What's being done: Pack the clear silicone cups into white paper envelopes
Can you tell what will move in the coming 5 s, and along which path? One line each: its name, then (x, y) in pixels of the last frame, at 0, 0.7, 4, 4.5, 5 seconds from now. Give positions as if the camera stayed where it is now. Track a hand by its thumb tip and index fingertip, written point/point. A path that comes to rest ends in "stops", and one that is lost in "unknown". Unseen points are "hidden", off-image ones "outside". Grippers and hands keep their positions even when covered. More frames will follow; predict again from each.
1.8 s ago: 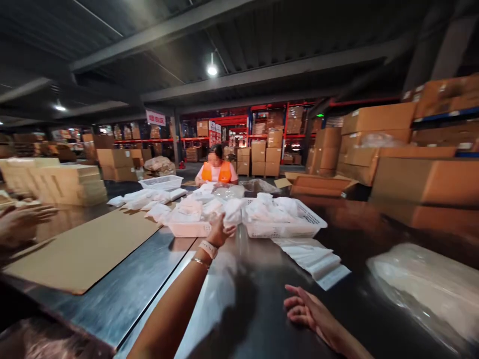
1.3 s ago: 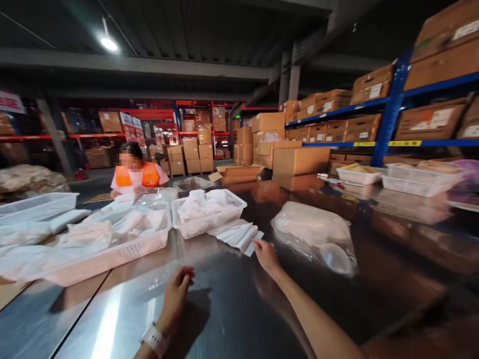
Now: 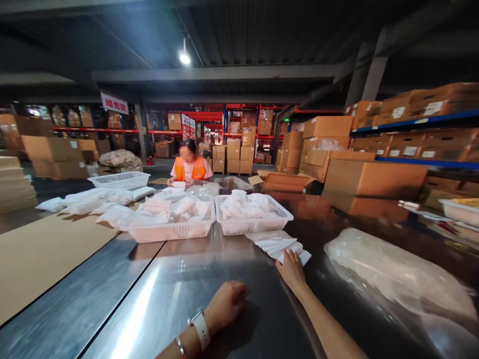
stack of white paper envelopes: (280, 246) (282, 245) (274, 226) (274, 260) (264, 263)
left hand: (241, 300)/(250, 298) (282, 260)/(277, 246) unknown
right hand: (280, 261)/(285, 251) (281, 265)/(281, 259) (291, 240)/(285, 237) (254, 279)/(252, 276) (296, 291)/(288, 269)

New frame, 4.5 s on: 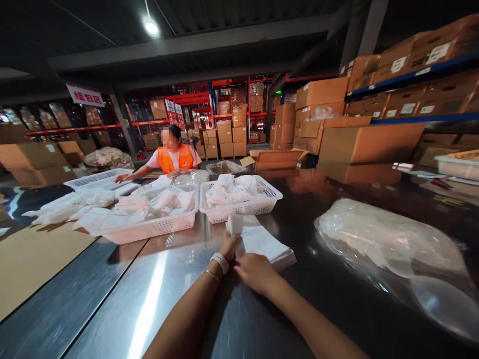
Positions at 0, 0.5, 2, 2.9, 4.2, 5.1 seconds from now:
stack of white paper envelopes: (262, 242) (252, 247) (252, 246) (251, 244) (252, 243) (249, 237)
left hand: (243, 230)/(242, 230) (262, 251)/(263, 239) (261, 259)/(263, 260) (248, 244)/(253, 240) unknown
right hand: (241, 265)/(239, 262) (286, 270)/(277, 249) (280, 264)/(283, 256) (269, 245)/(277, 257) (280, 239)/(277, 237) (279, 247)/(269, 247)

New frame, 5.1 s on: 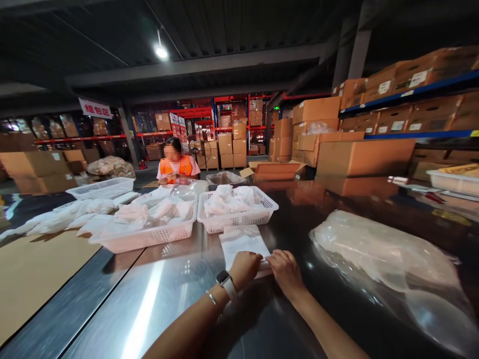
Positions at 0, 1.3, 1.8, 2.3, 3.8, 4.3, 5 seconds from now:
white paper envelope: hidden (248, 249) (219, 277) hidden (212, 294) stops
clear silicone cup: (437, 319) (437, 319) (437, 319) (437, 319) (437, 319) (437, 319) (343, 289)
clear plastic bag of silicone cups: (389, 264) (389, 264) (389, 264) (389, 264) (362, 263) (343, 263) (281, 264)
left hand: (257, 262)/(259, 265) (241, 243)/(244, 244) (204, 282)/(214, 278) unknown

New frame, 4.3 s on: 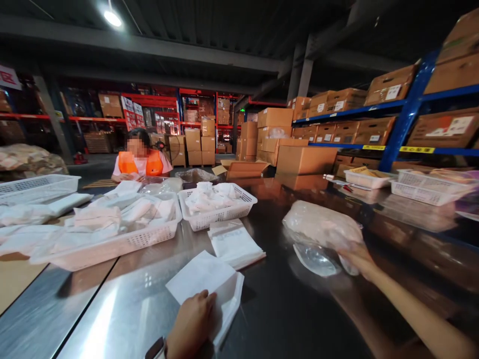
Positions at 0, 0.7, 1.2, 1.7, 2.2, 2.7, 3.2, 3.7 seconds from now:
white paper envelope: (207, 287) (207, 287) (212, 282) (215, 276) (208, 254) (205, 268) (188, 272) (160, 288)
clear silicone cup: (316, 259) (307, 257) (302, 255) (217, 332) (219, 286) (213, 297) (221, 274) (215, 290)
clear plastic bag of silicone cups: (321, 235) (312, 235) stops
left hand: (207, 307)/(213, 310) (207, 307)/(213, 308) (205, 305)/(214, 301) (210, 299)/(219, 287) (199, 304)/(218, 276) (202, 275)/(208, 273) (198, 295)/(216, 267) (177, 291)/(184, 293)

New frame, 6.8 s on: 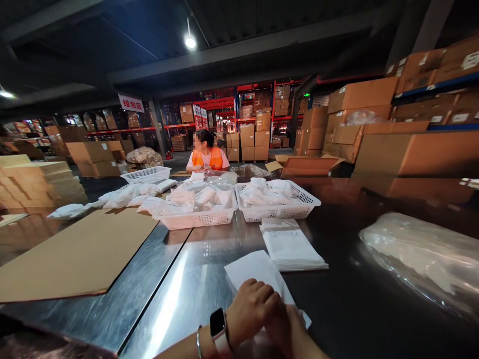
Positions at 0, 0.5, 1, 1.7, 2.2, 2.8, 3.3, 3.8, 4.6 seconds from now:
white paper envelope: (260, 283) (280, 290) (303, 298) (305, 301) (315, 315) (317, 321) (325, 355) (303, 333) (312, 352)
left hand: (277, 302)/(276, 302) (275, 309)/(267, 281) (297, 327)/(294, 344) (293, 337)/(292, 346) outside (316, 286)/(326, 276) (319, 304)/(333, 286) (274, 317)/(297, 311) outside

